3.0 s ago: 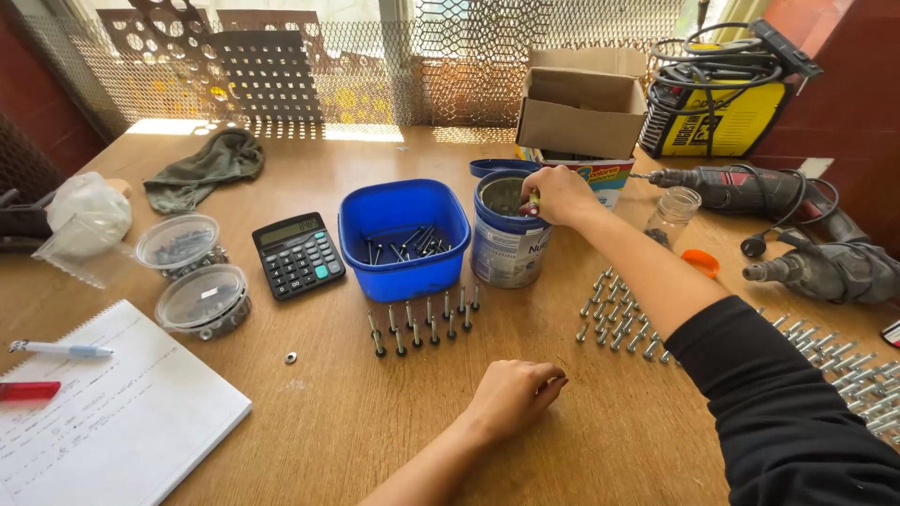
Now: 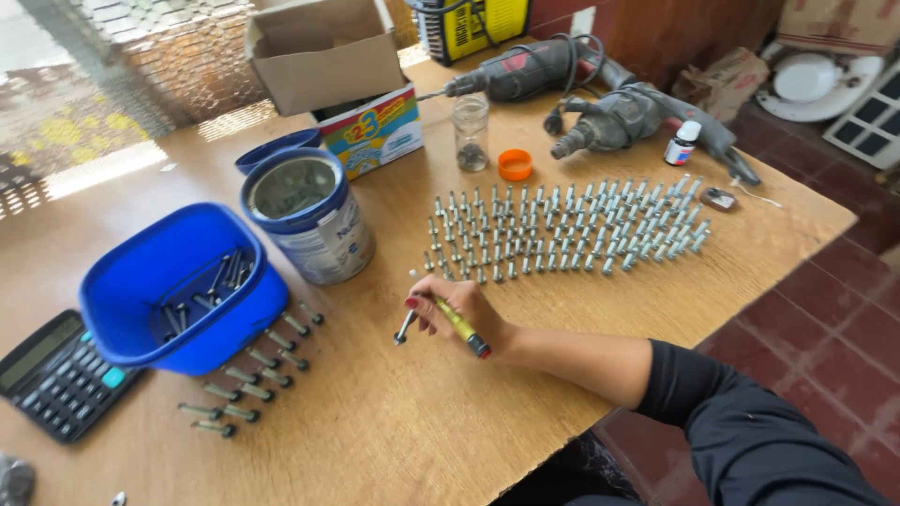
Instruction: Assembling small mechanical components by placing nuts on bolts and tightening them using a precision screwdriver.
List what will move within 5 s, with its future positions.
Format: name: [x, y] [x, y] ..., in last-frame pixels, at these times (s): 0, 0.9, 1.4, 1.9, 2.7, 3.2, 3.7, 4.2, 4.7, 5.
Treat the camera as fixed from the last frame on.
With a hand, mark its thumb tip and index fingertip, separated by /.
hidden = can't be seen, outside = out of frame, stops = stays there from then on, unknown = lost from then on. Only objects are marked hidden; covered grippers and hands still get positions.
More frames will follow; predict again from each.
yellow precision screwdriver: [458, 325] [502, 407] [543, 345] [545, 346] [547, 334] [545, 337] stops
steel bolt with black washer: [406, 325] [451, 343] [464, 352] stops
left hand: [279, 479]/[346, 461] [440, 331]/[455, 316] [462, 338]/[478, 350] [465, 342]/[477, 359] [468, 346]/[480, 365] [467, 346]/[481, 365] [468, 345]/[479, 366] [471, 345]/[482, 367] [473, 345]/[490, 359] [474, 346]/[491, 356]
right hand: [408, 299]/[409, 305] [462, 371]/[462, 355] [494, 332]/[486, 313] [492, 329]/[492, 314] [486, 341]/[496, 338] [485, 344]/[495, 341] stops

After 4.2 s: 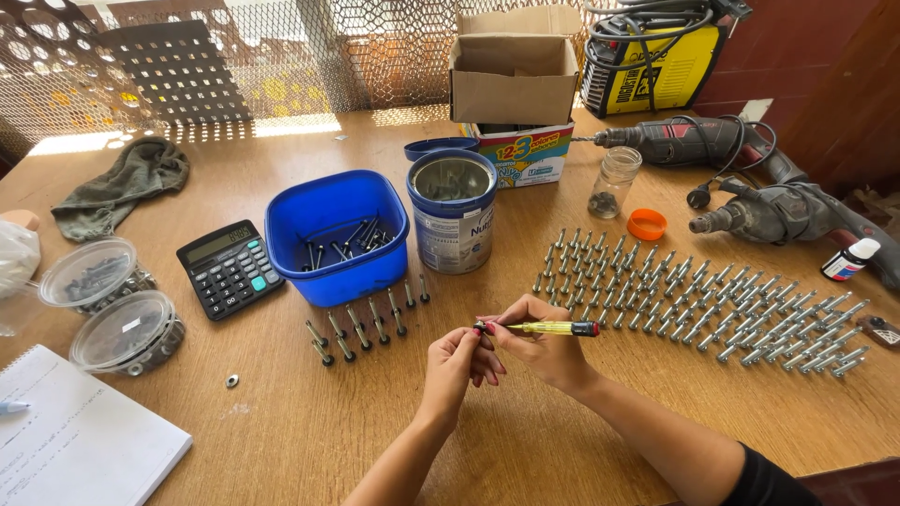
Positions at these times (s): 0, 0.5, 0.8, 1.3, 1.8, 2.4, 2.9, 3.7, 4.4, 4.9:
left hand: [478, 330]/[488, 351] [480, 330]/[497, 344] [481, 331]/[497, 340] [482, 332]/[499, 341] [482, 332]/[497, 342] [482, 335]/[494, 351] [481, 337]/[476, 353] [481, 330]/[494, 333] [484, 332]/[496, 338] [477, 329]/[497, 339]

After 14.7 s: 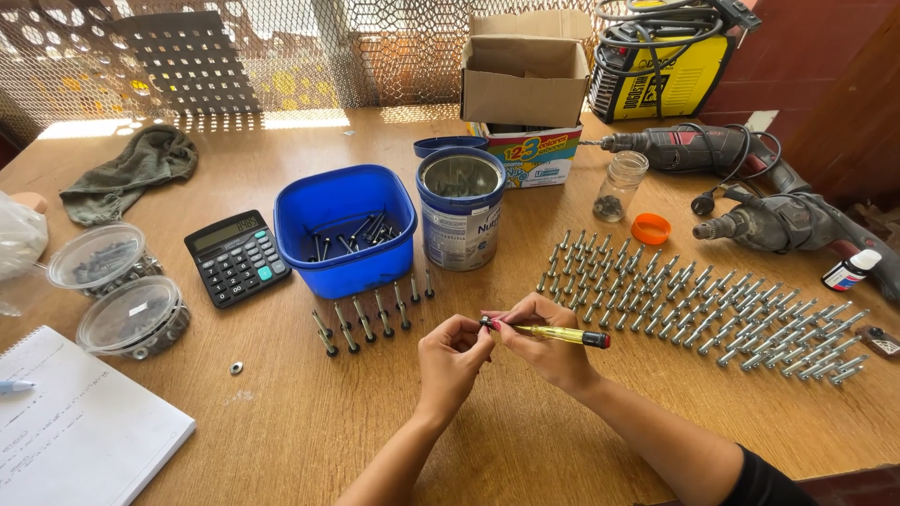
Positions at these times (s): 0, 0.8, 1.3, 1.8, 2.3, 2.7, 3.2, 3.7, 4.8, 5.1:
yellow precision screwdriver: [562, 333] [565, 333] [560, 333] [549, 330] [565, 308] [563, 315] stops
left hand: [488, 332]/[491, 334] [486, 328]/[492, 331] [489, 332]/[492, 333] [489, 334]/[477, 352] [487, 330]/[494, 331] stops

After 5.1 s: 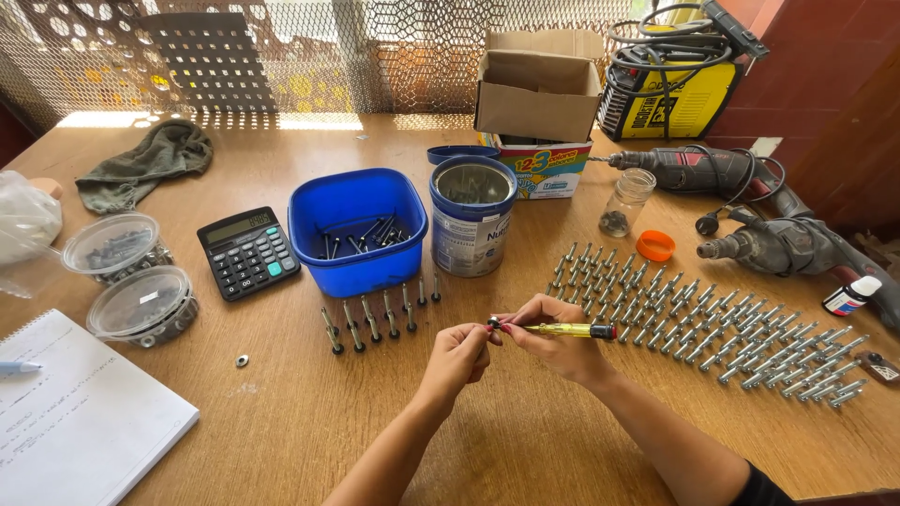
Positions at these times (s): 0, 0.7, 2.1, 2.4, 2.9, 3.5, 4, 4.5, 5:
yellow precision screwdriver: [568, 329] [568, 329] [566, 331] [572, 330] [577, 329] [558, 334] [570, 321] [549, 356] [540, 358]
steel bolt with black washer: [485, 339] [490, 331] [490, 333] [492, 335] [486, 337] [496, 341] [496, 314] [502, 316] [508, 329]
left hand: [487, 331]/[500, 342] [498, 333]/[499, 345] [497, 334]/[492, 363] [497, 329]/[508, 361] [490, 318]/[499, 345] [498, 326]/[504, 360] [497, 319]/[510, 325] [499, 325]/[506, 310] [510, 336]/[511, 315]
right hand: [500, 331]/[509, 323] [502, 326]/[510, 321] [501, 330]/[509, 325] [503, 326]/[512, 323] [506, 325]/[515, 321] [504, 330]/[493, 315] [509, 301]/[511, 315] [487, 341]/[485, 334] [498, 330]/[494, 330]

